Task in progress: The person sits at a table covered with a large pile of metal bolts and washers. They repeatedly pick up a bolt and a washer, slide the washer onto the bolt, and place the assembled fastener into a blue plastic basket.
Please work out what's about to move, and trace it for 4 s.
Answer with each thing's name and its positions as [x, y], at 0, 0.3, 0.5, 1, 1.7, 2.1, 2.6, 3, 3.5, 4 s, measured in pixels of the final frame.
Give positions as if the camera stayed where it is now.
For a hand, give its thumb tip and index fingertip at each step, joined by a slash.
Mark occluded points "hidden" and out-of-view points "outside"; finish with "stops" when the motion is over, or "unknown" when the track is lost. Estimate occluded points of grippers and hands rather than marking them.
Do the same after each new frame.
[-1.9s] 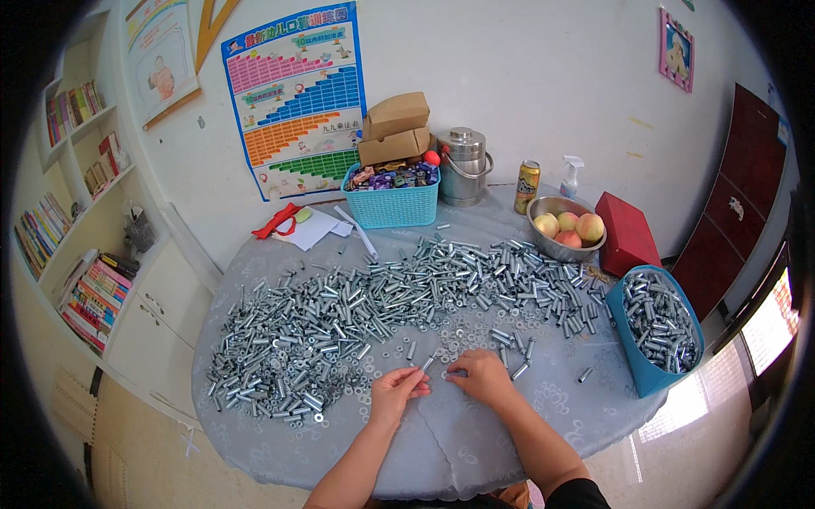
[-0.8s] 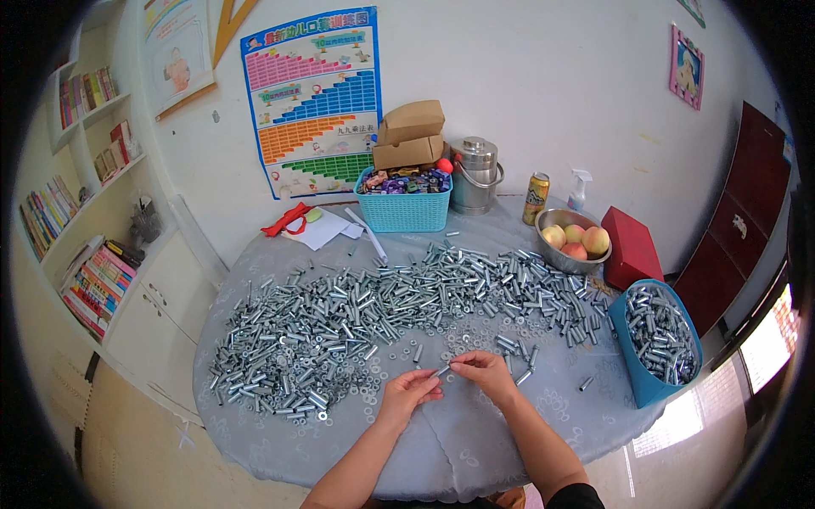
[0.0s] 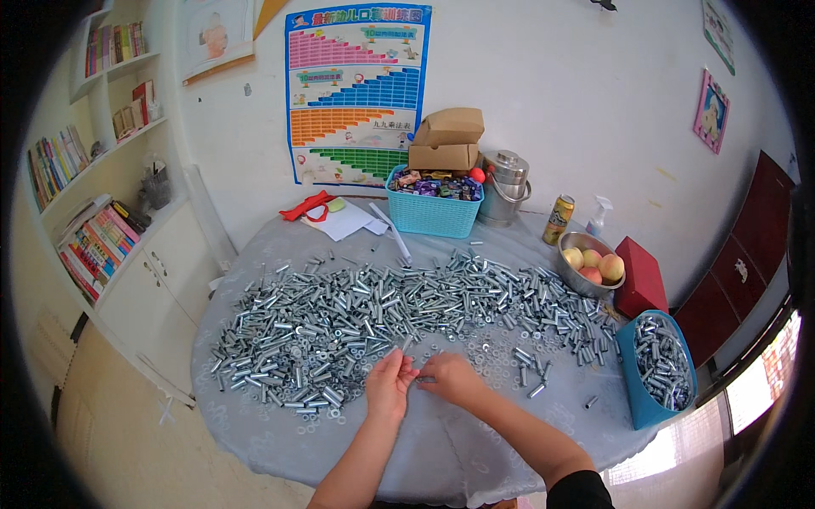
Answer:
metal sleeve anchor bolt: [405, 345] [419, 353] [439, 361] [459, 375] [450, 371] [456, 379] [521, 353] [539, 346] hidden hidden
metal sleeve anchor bolt: hidden hidden hidden hidden hidden hidden hidden hidden [389, 357] [453, 375]
small metal nut: hidden [437, 361] [462, 351] [471, 373] [462, 369] hidden hidden hidden hidden hidden
left hand: [394, 354]/[401, 354] [407, 358]/[415, 362] [424, 365]/[432, 369] [443, 375]/[447, 378] [436, 373]/[440, 375] [443, 378]/[446, 376] [452, 385]/[447, 370] [386, 360]/[375, 347] [393, 363]/[383, 359] [456, 383]/[453, 381]
right hand: [424, 384]/[423, 375] [441, 368]/[440, 359] [464, 361]/[464, 348] [472, 368]/[471, 379] [480, 365]/[466, 367] [473, 370]/[465, 370] [514, 350]/[512, 349] [534, 346]/[539, 336] [485, 367]/[480, 362] [465, 377]/[460, 368]

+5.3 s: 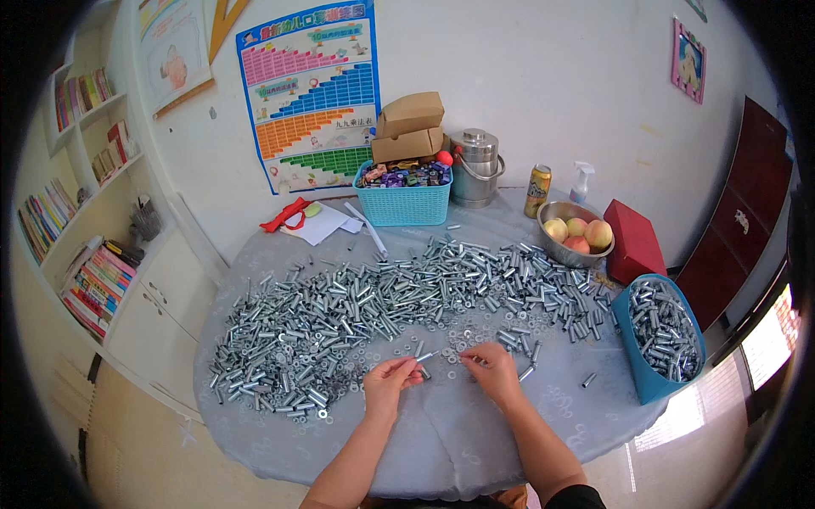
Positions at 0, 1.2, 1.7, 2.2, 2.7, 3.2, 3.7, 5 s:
metal sleeve anchor bolt: [422, 359] [440, 370] [434, 361] [432, 361] [431, 362] [439, 369] [428, 359] [404, 346]
left hand: [411, 363]/[413, 359] [427, 372]/[430, 370] [418, 366]/[422, 363] [416, 367]/[421, 364] [417, 367]/[420, 363] [424, 371]/[428, 368] [410, 363]/[418, 362] [389, 353]/[397, 351]
right hand: [463, 363]/[466, 354] [454, 367]/[452, 361] [464, 365]/[464, 357] [463, 368]/[464, 360] [457, 379]/[463, 371] [460, 361]/[459, 359] [458, 357]/[450, 356] [427, 346]/[427, 335]

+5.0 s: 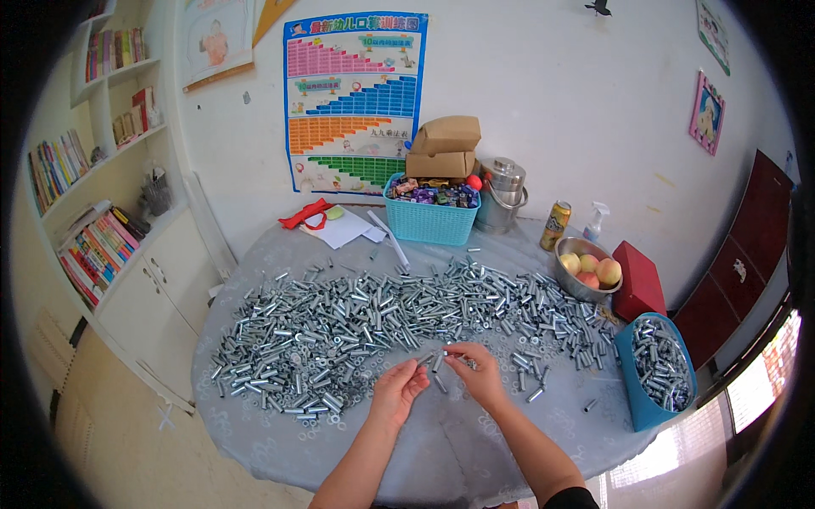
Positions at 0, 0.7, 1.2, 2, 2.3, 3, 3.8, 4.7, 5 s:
metal sleeve anchor bolt: [424, 359] [444, 378] [445, 381] [440, 377] [441, 376] [451, 378] hidden hidden hidden
threaded metal bolt: hidden hidden hidden hidden hidden hidden hidden [381, 360] [425, 387]
small metal nut: [444, 352] [457, 377] [458, 382] [457, 377] [452, 375] hidden hidden hidden hidden
left hand: [409, 364]/[416, 362] [430, 376]/[433, 376] [431, 376]/[435, 378] [424, 373]/[429, 376] [422, 373]/[427, 377] [438, 381]/[441, 375] [329, 343]/[331, 338] [397, 359]/[394, 353] [424, 388]/[423, 388]
right hand: [447, 361]/[448, 349] [460, 384]/[462, 373] [461, 387]/[464, 379] [466, 379]/[459, 380] [467, 378]/[456, 377] [460, 381]/[458, 372] [441, 400]/[436, 388] [449, 387]/[448, 370] [445, 396]/[443, 378]

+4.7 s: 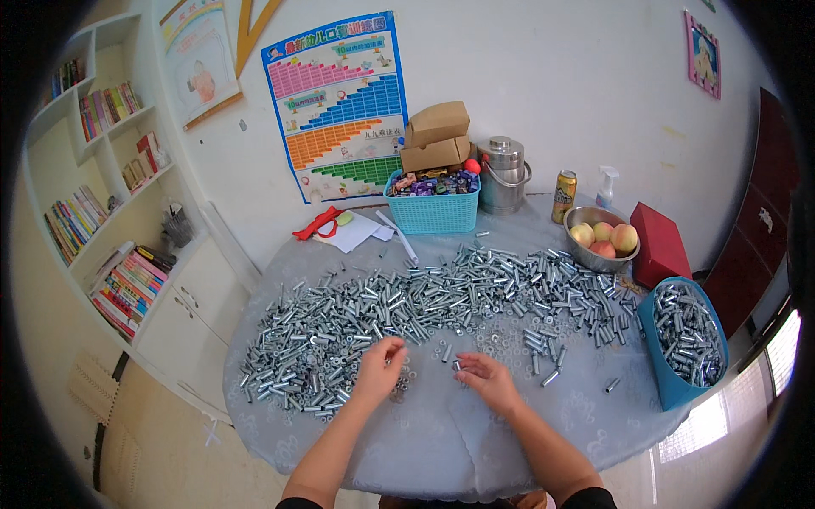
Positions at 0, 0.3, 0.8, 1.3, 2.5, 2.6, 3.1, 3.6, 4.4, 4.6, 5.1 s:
threaded metal bolt: [390, 355] [435, 379] [437, 388] [434, 381] [433, 386] [435, 386] [441, 390] [439, 387] [445, 377] stops
metal anchor sleeve: [457, 365] [450, 378] [448, 387] [463, 372] [498, 364] [493, 366] [470, 377] [446, 387] [442, 377] stops
left hand: [404, 353]/[402, 347] [433, 379]/[434, 379] [440, 383]/[444, 379] [424, 377]/[434, 377] [425, 378]/[435, 375] [427, 378]/[437, 377] [431, 380]/[442, 381] [432, 382]/[443, 381] [430, 383]/[434, 380] stops
right hand: [459, 376]/[458, 360] [455, 385]/[452, 367] [449, 395]/[443, 375] [464, 378]/[460, 365] [483, 372]/[483, 363] [485, 381]/[486, 373] [460, 386]/[464, 382] [452, 390]/[452, 381] [489, 371]/[490, 366] [487, 372]/[489, 367] [463, 376]/[463, 370]

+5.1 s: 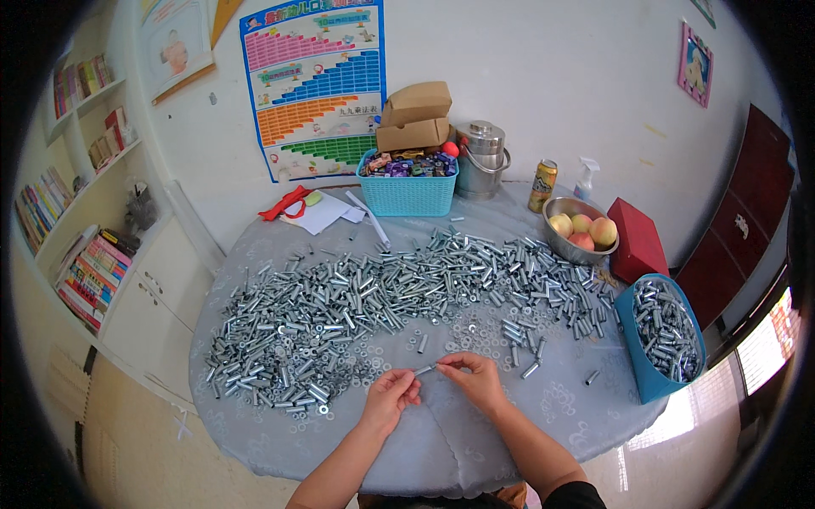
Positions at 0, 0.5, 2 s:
threaded metal bolt: [425, 369] [384, 353] [420, 366]
metal anchor sleeve: [423, 370] [384, 353] [418, 366]
left hand: [408, 375]/[414, 374] [373, 360]/[378, 359] [403, 369]/[408, 370]

